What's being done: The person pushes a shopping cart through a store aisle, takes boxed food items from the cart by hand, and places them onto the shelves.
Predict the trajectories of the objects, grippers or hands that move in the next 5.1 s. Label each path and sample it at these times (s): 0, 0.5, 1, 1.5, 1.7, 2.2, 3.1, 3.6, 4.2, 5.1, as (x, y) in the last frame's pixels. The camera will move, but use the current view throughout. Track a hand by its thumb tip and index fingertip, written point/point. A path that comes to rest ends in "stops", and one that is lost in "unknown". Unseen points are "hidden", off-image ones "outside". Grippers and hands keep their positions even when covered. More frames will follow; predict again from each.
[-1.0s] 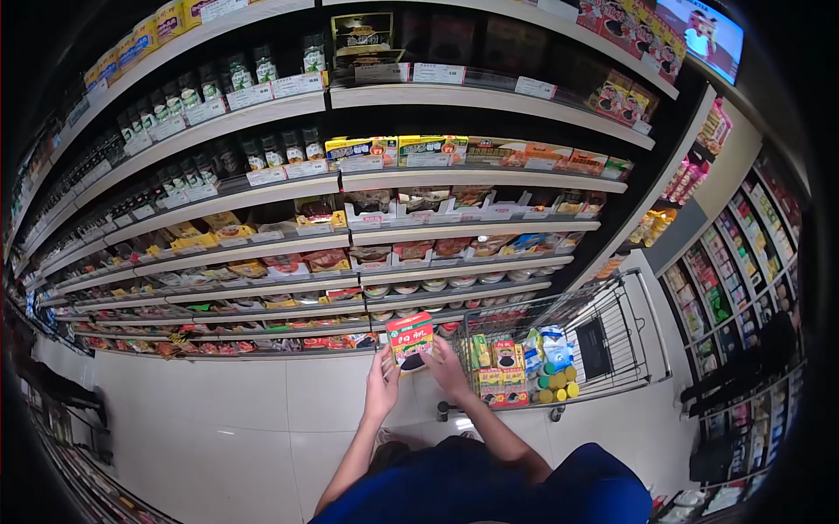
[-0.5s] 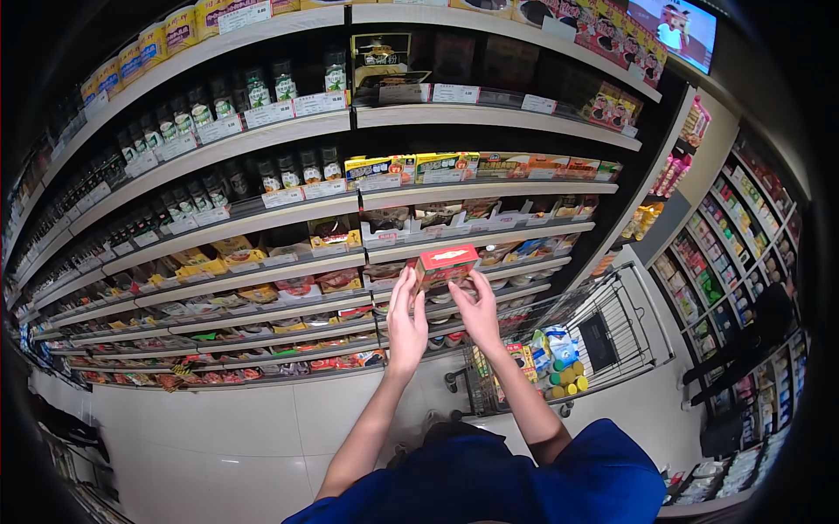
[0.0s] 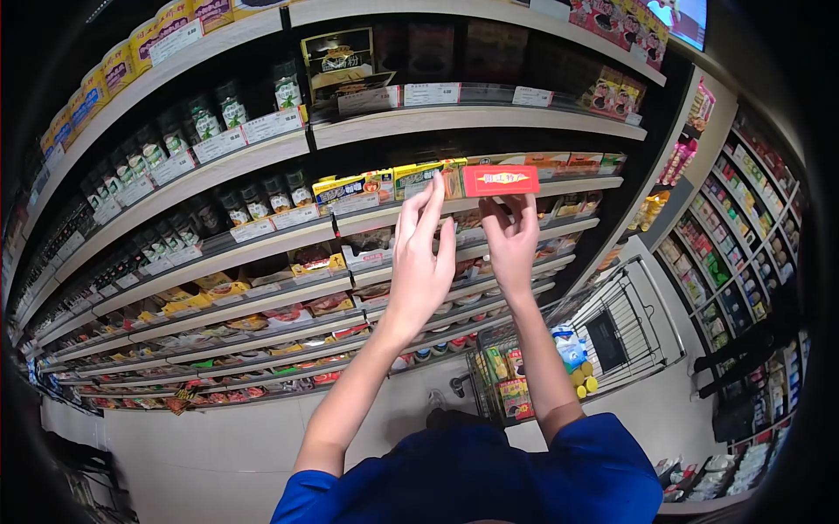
red food box: (499, 185) (491, 43) (443, 61) (439, 53) (441, 50) (435, 53) (435, 43) stops
black and gold seasoning packet: (351, 85) (351, 85) (351, 85) (351, 85) (351, 85) (351, 85) (351, 85) (340, 62) (344, 38) (348, 34)
left hand: (448, 225)/(440, 176) (462, 66)/(450, 43) (426, 52)/(415, 52) (423, 49)/(418, 49) (425, 50)/(421, 48) (428, 61)/(419, 58) (369, 93)/(363, 92) (335, 81)/(327, 68) (315, 66)/(309, 61) (316, 50)/(312, 40)
right hand: (484, 211)/(503, 185) (492, 68)/(499, 50) (468, 58)/(471, 60) (446, 50)/(439, 35) (445, 53)/(434, 31) (448, 57)/(444, 55) (420, 82)/(410, 62) (363, 68)/(359, 61) (389, 39)/(372, 35) (388, 44)/(372, 41)

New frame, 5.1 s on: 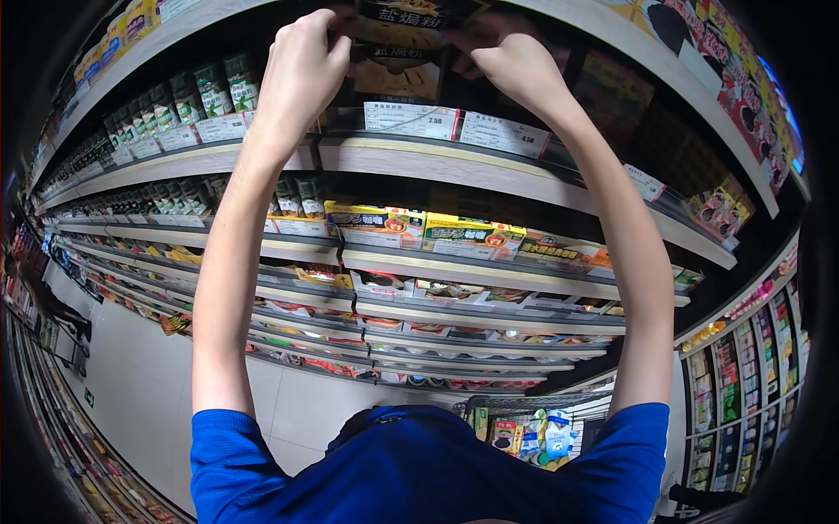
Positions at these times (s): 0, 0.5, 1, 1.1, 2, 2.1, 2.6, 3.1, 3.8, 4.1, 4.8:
black and gold seasoning packet: (408, 16) (400, 27) (397, 42) (398, 47) (397, 53) (392, 53) (390, 65) (390, 67) (390, 67) (390, 67) hidden
left hand: (348, 31)/(351, 15) (343, 42)/(330, 48) (339, 50)/(328, 57) (342, 49)/(337, 45) (361, 53)/(337, 53) (359, 49)/(334, 48) (342, 31)/outside (288, 237)/(308, 223) (316, 364)/(327, 357) (313, 399)/(327, 393) outside
right hand: (464, 43)/(443, 33) (455, 21)/(462, 17) (443, 40)/(453, 33) (437, 38)/(446, 30) (429, 76)/(423, 57) (416, 80)/(418, 73) (435, 93)/(442, 99) (573, 164)/(576, 131) (356, 359)/(356, 354) (339, 402)/(339, 397) outside

